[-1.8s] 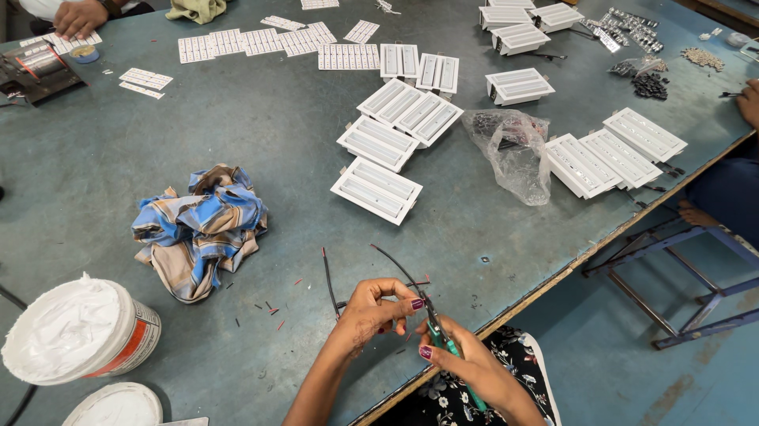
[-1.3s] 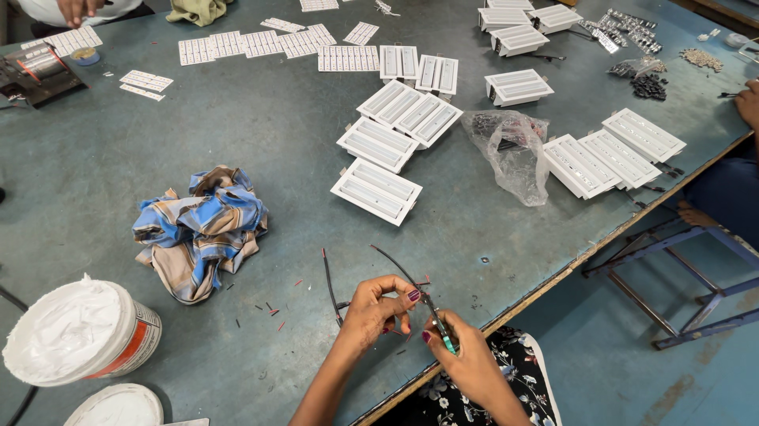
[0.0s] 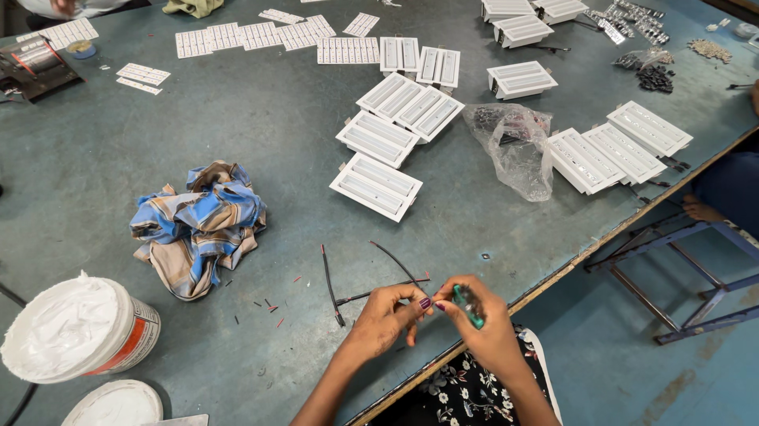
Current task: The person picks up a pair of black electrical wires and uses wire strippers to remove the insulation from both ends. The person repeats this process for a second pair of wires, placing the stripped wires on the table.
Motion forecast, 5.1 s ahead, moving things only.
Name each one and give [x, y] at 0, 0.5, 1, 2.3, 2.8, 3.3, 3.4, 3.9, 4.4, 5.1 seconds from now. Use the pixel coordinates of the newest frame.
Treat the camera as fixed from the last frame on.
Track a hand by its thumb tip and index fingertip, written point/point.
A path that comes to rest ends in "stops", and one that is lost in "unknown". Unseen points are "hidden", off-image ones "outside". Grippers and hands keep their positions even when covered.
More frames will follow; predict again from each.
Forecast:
green-handled wire strippers: [467, 305] [477, 290] [453, 323] [451, 332] [454, 332] [458, 305] [458, 286] [493, 254] [481, 250] [471, 229]
black wire with red tip: [409, 308] [411, 309] [402, 296] [400, 306] [401, 306] [385, 292] [367, 285] [301, 291] stops
black wire with red tip: [368, 295] [368, 295] [368, 295] [368, 295] [368, 295] [368, 295] [368, 295] [368, 295] [368, 295] [377, 307]
left hand: [428, 304]/[426, 315] [430, 312]/[427, 313] [412, 300]/[412, 302] [421, 310]/[420, 312] [420, 308]/[419, 310] [405, 290]/[409, 287] [386, 272]/[391, 265] [304, 237]/[311, 235] [346, 244]/[333, 229] [381, 271]/[373, 269]
right hand: [442, 304]/[444, 294] [445, 300]/[454, 290] [435, 349]/[434, 331] [431, 353]/[439, 347] [433, 348]/[446, 347] [445, 314]/[431, 300] [451, 287]/[429, 272] [500, 243]/[483, 226] [484, 237]/[469, 221] [473, 218]/[472, 234]

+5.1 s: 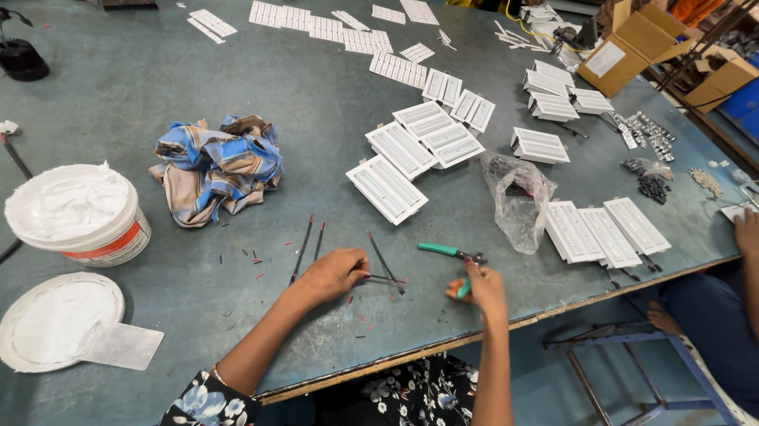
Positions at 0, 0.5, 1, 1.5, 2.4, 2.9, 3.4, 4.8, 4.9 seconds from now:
black wire with red tip: [379, 278] [380, 283] [371, 260] [374, 259] [401, 262] [410, 258] [410, 257] [382, 291] [381, 290]
black wire with red tip: [384, 262] [379, 264] [401, 257] [385, 262] [400, 261] [405, 261] [405, 261] [381, 289] [380, 288]
left hand: [367, 274]/[360, 271] [372, 283]/[368, 278] [370, 251]/[382, 255] [375, 258]/[384, 257] [406, 285]/[416, 278] [408, 287]/[419, 283] [410, 285]/[420, 281] [388, 258]/[401, 255] [387, 257]/[400, 257]
right hand: [466, 257]/[459, 271] [396, 289]/[402, 283] [397, 304]/[392, 294] [387, 316]/[383, 309] [402, 317]/[402, 306] [400, 316]/[399, 308] [403, 313]/[396, 308] [397, 345]/[389, 344] [397, 345]/[390, 346]

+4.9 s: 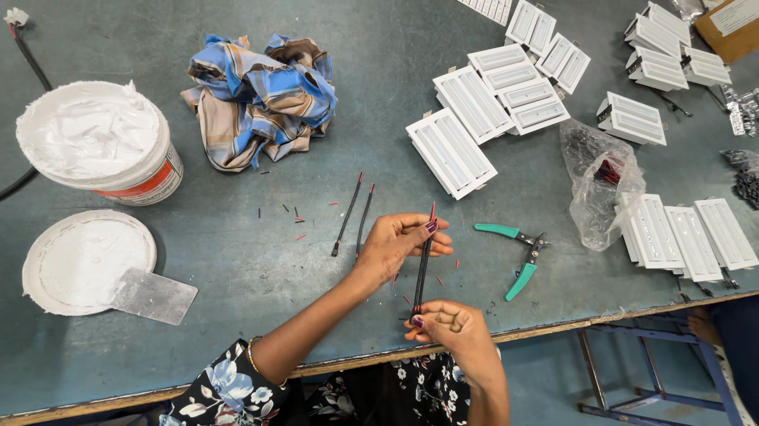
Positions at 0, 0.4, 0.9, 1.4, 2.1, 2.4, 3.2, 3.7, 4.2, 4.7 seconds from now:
green-handled wire strippers: [523, 248] [523, 248] [523, 248] [523, 248] [523, 248] [523, 248] [523, 248] [523, 248] [526, 244] [527, 275]
black wire with red tip: [421, 264] [423, 265] [423, 267] [423, 268] [424, 270] [425, 270] [415, 268] [382, 261] [415, 267] [417, 269]
black wire with red tip: [425, 266] [428, 269] [429, 271] [430, 273] [432, 275] [433, 275] [428, 273] [451, 248] [453, 237] [453, 237]
left hand: [429, 225]/[442, 226] [430, 224]/[445, 232] [430, 221]/[446, 230] [431, 225]/[446, 237] [433, 226]/[446, 239] [433, 227]/[447, 240] [415, 218]/[430, 231] [403, 210]/[414, 230] [434, 259]/[435, 276] [437, 265]/[434, 286]
right hand: [424, 317]/[415, 315] [426, 321]/[418, 317] [425, 322]/[416, 317] [423, 323]/[414, 318] [423, 324]/[414, 319] [423, 324]/[415, 320] [422, 321]/[416, 314] [449, 284]/[451, 273] [484, 229]/[493, 224] [497, 283]/[555, 275]

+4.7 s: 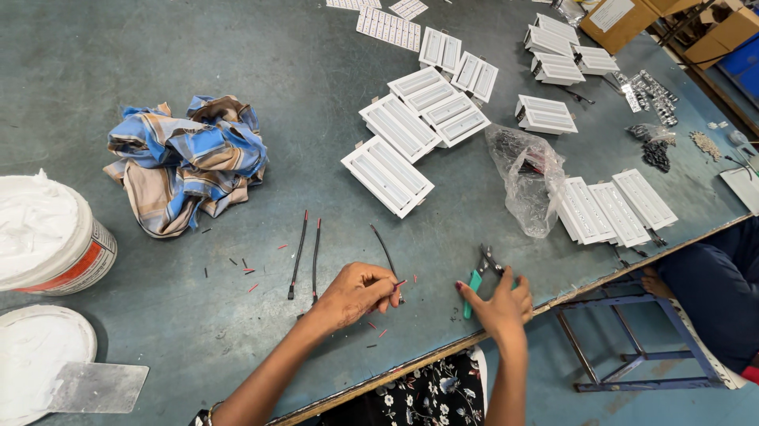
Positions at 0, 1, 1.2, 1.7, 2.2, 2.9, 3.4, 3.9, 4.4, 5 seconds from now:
green-handled wire strippers: [483, 275] [488, 308] [492, 311] [451, 356] [424, 365] [426, 367] [425, 365] [427, 360] [431, 358] [429, 354]
black wire with red tip: [374, 293] [383, 287] [383, 287] [387, 296] [399, 318] [400, 322] [398, 322] [398, 319] [398, 316] [401, 312]
left hand: [391, 286]/[393, 306] [395, 280]/[397, 300] [395, 282]/[401, 298] [398, 296]/[399, 314] [404, 319]/[406, 338] [402, 324]/[404, 338] [403, 324]/[401, 340] [404, 319]/[403, 336] [405, 317]/[403, 335] [411, 313]/[410, 311]
right hand: [459, 288]/[511, 268] [475, 348]/[514, 295] [482, 343]/[516, 303] [450, 388]/[429, 347] [424, 402]/[408, 356] [418, 400]/[407, 348] [417, 394]/[406, 358] [425, 390]/[411, 364] [423, 380]/[420, 369] [423, 377]/[413, 348]

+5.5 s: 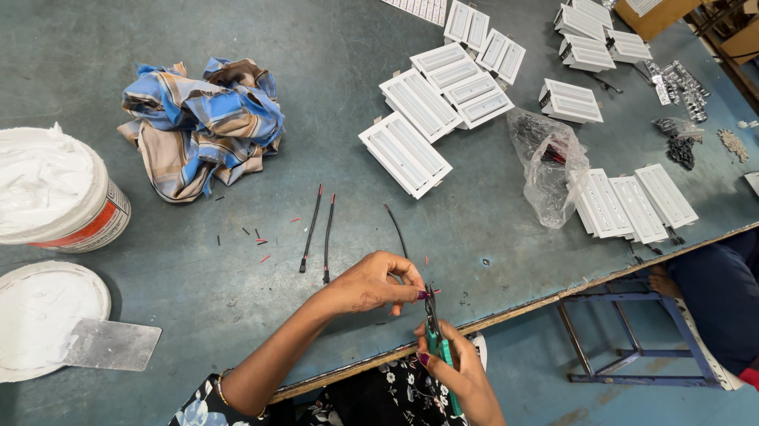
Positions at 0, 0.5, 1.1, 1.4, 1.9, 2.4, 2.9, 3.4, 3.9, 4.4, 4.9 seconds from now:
green-handled wire strippers: [435, 336] [440, 335] [435, 328] [434, 327] [435, 328] [453, 325] [471, 329] [457, 321] [439, 333] stops
black wire with red tip: [409, 295] [410, 293] [410, 289] [410, 288] [411, 290] [403, 274] [406, 293] stops
left hand: [421, 297]/[417, 297] [420, 293]/[421, 287] [421, 287]/[419, 288] [421, 287]/[415, 287] [423, 289]/[415, 290] [414, 274]/[412, 277] [422, 291]/[419, 295] [426, 284]/[419, 289] [423, 291]/[421, 294] stops
right hand: [426, 359]/[418, 335] [426, 347]/[424, 330] [425, 344]/[416, 312] [425, 345]/[416, 311] [426, 349]/[419, 310] [443, 344]/[433, 309] [446, 350]/[451, 294] [447, 343]/[435, 304] [430, 359]/[420, 317] [433, 360]/[421, 319] [434, 360]/[418, 327]

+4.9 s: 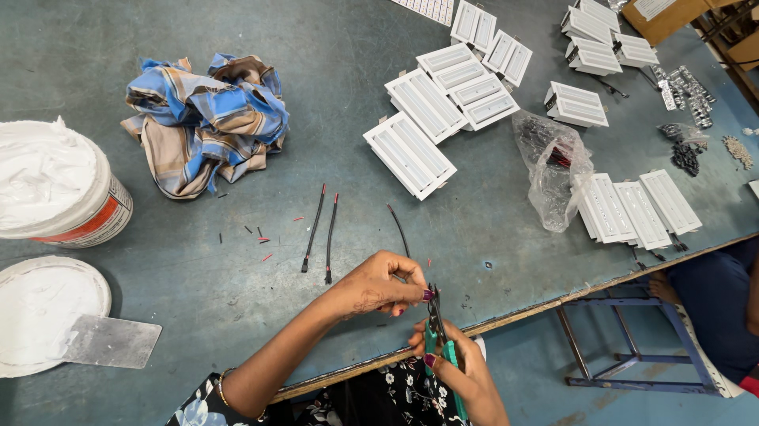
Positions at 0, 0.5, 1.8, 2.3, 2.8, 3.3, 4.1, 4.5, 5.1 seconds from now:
left hand: [424, 297]/[419, 300] [427, 298]/[421, 300] [423, 300]/[417, 304] [421, 301]/[415, 304] [421, 298]/[415, 301] [420, 298]/[414, 301] [428, 294]/[426, 290] stops
right hand: [433, 363]/[417, 329] [435, 358]/[426, 344] [434, 362]/[419, 332] [433, 359]/[426, 342] [431, 360]/[416, 322] [434, 358]/[422, 337] [434, 350]/[428, 333] [431, 345]/[421, 314] [432, 342]/[417, 314]

